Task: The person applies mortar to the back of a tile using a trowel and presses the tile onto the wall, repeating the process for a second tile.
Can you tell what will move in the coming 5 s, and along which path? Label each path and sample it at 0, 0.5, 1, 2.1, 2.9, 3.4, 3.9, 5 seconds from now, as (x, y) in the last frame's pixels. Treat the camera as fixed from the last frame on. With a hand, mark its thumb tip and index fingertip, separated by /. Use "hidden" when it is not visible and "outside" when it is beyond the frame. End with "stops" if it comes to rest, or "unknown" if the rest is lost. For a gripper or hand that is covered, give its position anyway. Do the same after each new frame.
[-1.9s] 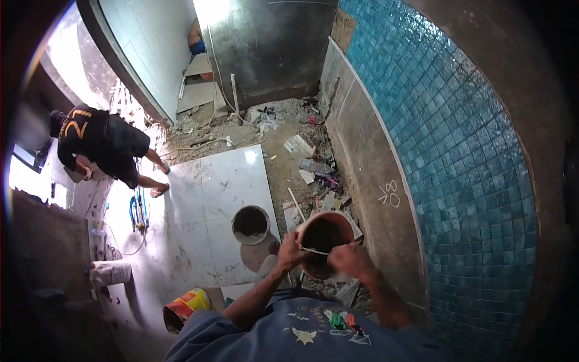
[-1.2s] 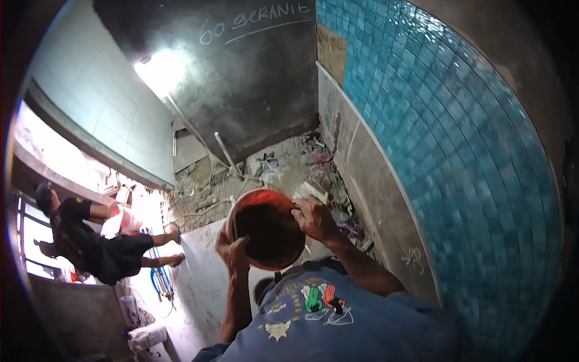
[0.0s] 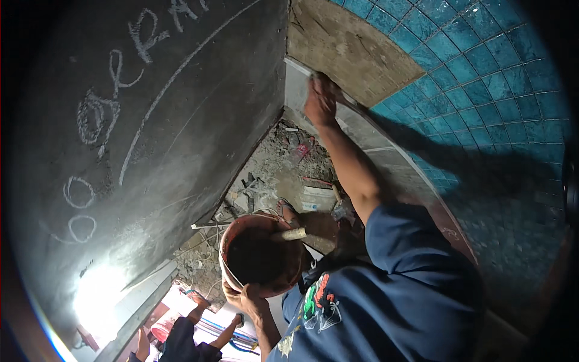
red mortar bucket: (261, 255) (250, 249) (260, 262) (258, 257) (249, 252) (249, 258) (256, 242) (300, 208)
pointed trowel with wooden handle: (283, 236) (274, 228) (279, 242) (271, 241) (250, 237) (257, 242) hidden hidden
left hand: (251, 287)/(235, 276) (241, 288)/(241, 291) (254, 294)/(237, 287) (258, 276)/(235, 270) (253, 269)/(239, 274) (250, 273)/(232, 275) (253, 273)/(222, 256) (279, 228)/(255, 202)
right hand: (311, 96)/(314, 77) (308, 104)/(323, 98) (308, 100)/(315, 80) (320, 106)/(325, 101) (271, 118)/(268, 111) (312, 113)/(308, 106) (276, 209)/(276, 202) (321, 190)/(316, 183)

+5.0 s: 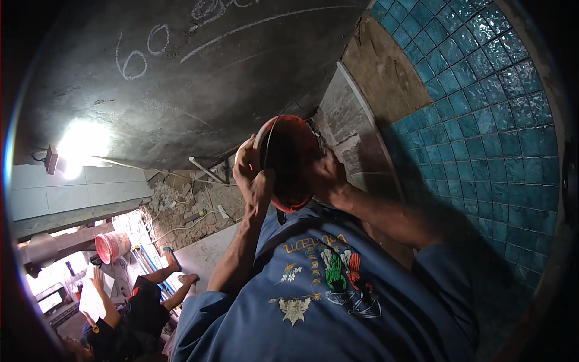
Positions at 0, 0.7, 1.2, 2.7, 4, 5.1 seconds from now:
red mortar bucket: (288, 163) (270, 147) (250, 142) (296, 135) (281, 134) (254, 146)
pointed trowel with wooden handle: hidden (373, 87) (379, 76) (345, 156) (350, 198) (393, 82)
left hand: (266, 169)/(260, 143) (245, 159)/(241, 137) (226, 156)/(225, 136) (269, 145)/(266, 120) (255, 142)/(251, 117) (226, 164)/(220, 149)
right hand: (309, 170)/(308, 163) (366, 101)/(374, 100) (370, 85)/(375, 87) (344, 163)/(345, 160) (357, 192)/(358, 203) (382, 93)/(390, 93)

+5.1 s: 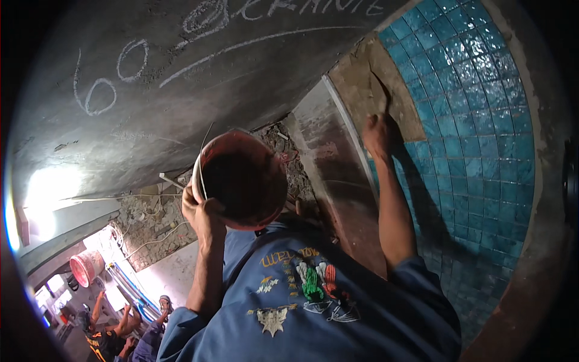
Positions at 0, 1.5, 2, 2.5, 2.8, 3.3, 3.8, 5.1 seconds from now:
red mortar bucket: (241, 180) (227, 194) (229, 198) (229, 203) (225, 203) (223, 203) (221, 203) (220, 180)
pointed trowel with wooden handle: (378, 102) (349, 90) (350, 85) (342, 92) (337, 88) (341, 92) (359, 76) (370, 35)
left hand: (213, 203)/(203, 186) (211, 220)/(201, 211) (215, 222)/(203, 211) (216, 229)/(204, 221) (215, 232)/(202, 224) (213, 232)/(200, 224) (209, 231)/(197, 224) (201, 208)/(192, 201)
right hand: (367, 113)/(374, 111) (346, 101)/(353, 107) (345, 94)/(353, 101) (339, 98)/(345, 105) (334, 100)/(340, 106) (334, 102)/(341, 106) (347, 86)/(350, 96) (358, 65)/(347, 72)

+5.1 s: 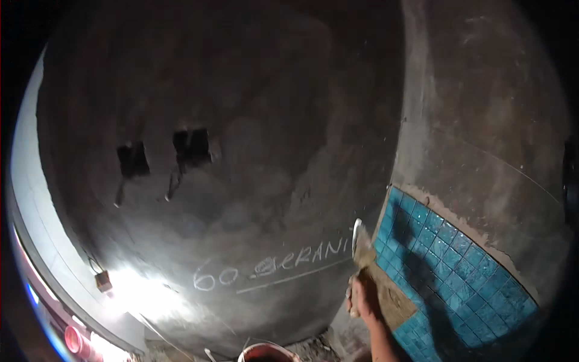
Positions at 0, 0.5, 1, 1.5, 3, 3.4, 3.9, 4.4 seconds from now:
red mortar bucket: (269, 356) (264, 353) (258, 357) (261, 355) (269, 359) outside (269, 361) outside
pointed trowel with wooden handle: (361, 257) (325, 67) (335, 82) (317, 120) (376, 62) (407, 179) (345, 333) (386, 202)
left hand: outside outside/(236, 358) outside/(231, 353) (237, 359)/(234, 351) (244, 361)/(242, 356) (240, 359)/(242, 360) outside/(240, 358) outside
right hand: (356, 278)/(353, 283) (315, 102)/(328, 101) (334, 120)/(348, 111) (311, 156)/(327, 158) (372, 77)/(374, 96) (405, 201)/(400, 219) (343, 344)/(343, 353) (381, 224)/(379, 239)

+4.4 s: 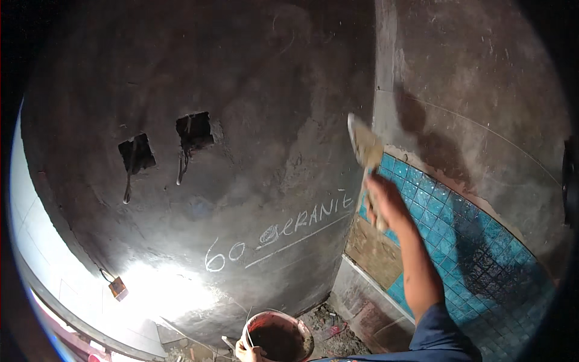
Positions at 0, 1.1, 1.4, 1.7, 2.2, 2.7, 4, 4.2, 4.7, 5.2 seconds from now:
red mortar bucket: (278, 338) (279, 331) (278, 334) (278, 331) (276, 330) (273, 330) (281, 330) (283, 332) (289, 329) (281, 342)
pointed trowel with wooden handle: (369, 157) (363, 64) (363, 64) (369, 59) (371, 49) (350, 55) (376, 57) (383, 88) (350, 325) (371, 305)
left hand: (247, 339)/(250, 339) (258, 342)/(252, 337) (257, 341)/(251, 337) (256, 341)/(250, 337) (253, 338)/(249, 335) (252, 338)/(250, 335) (254, 337)/(254, 336) (257, 334)/(256, 333) (267, 340)/(259, 334) (260, 355)/(251, 350)
right hand: (367, 176)/(367, 190) (358, 83)/(359, 96) (361, 81)/(362, 93) (366, 73)/(367, 88) (367, 58)/(368, 69) (351, 74)/(353, 87) (371, 66)/(372, 80) (382, 97)/(384, 111) (347, 336)/(348, 338) (368, 314)/(370, 320)

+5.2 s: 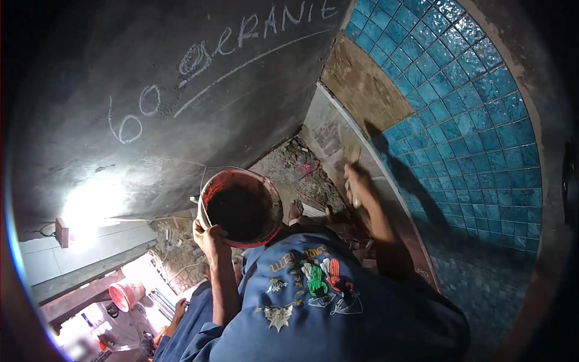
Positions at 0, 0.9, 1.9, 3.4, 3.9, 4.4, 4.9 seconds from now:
red mortar bucket: (241, 207) (239, 219) (258, 226) (259, 228) (257, 227) (254, 229) (247, 215)
pointed trowel with wooden handle: (351, 156) (364, 81) (350, 69) (350, 96) (342, 99) (349, 103) (367, 120)
left hand: (220, 230)/(208, 226) (223, 244)/(211, 239) (244, 254)/(232, 243) (247, 253)/(237, 247) (247, 252)/(236, 247) (245, 253)/(233, 246) (236, 240)/(226, 234)
right hand: (347, 167)/(348, 174) (354, 94)/(353, 96) (344, 79)/(351, 76) (348, 106)/(356, 109) (340, 106)/(349, 112) (347, 113)/(352, 112) (367, 132)/(375, 136)

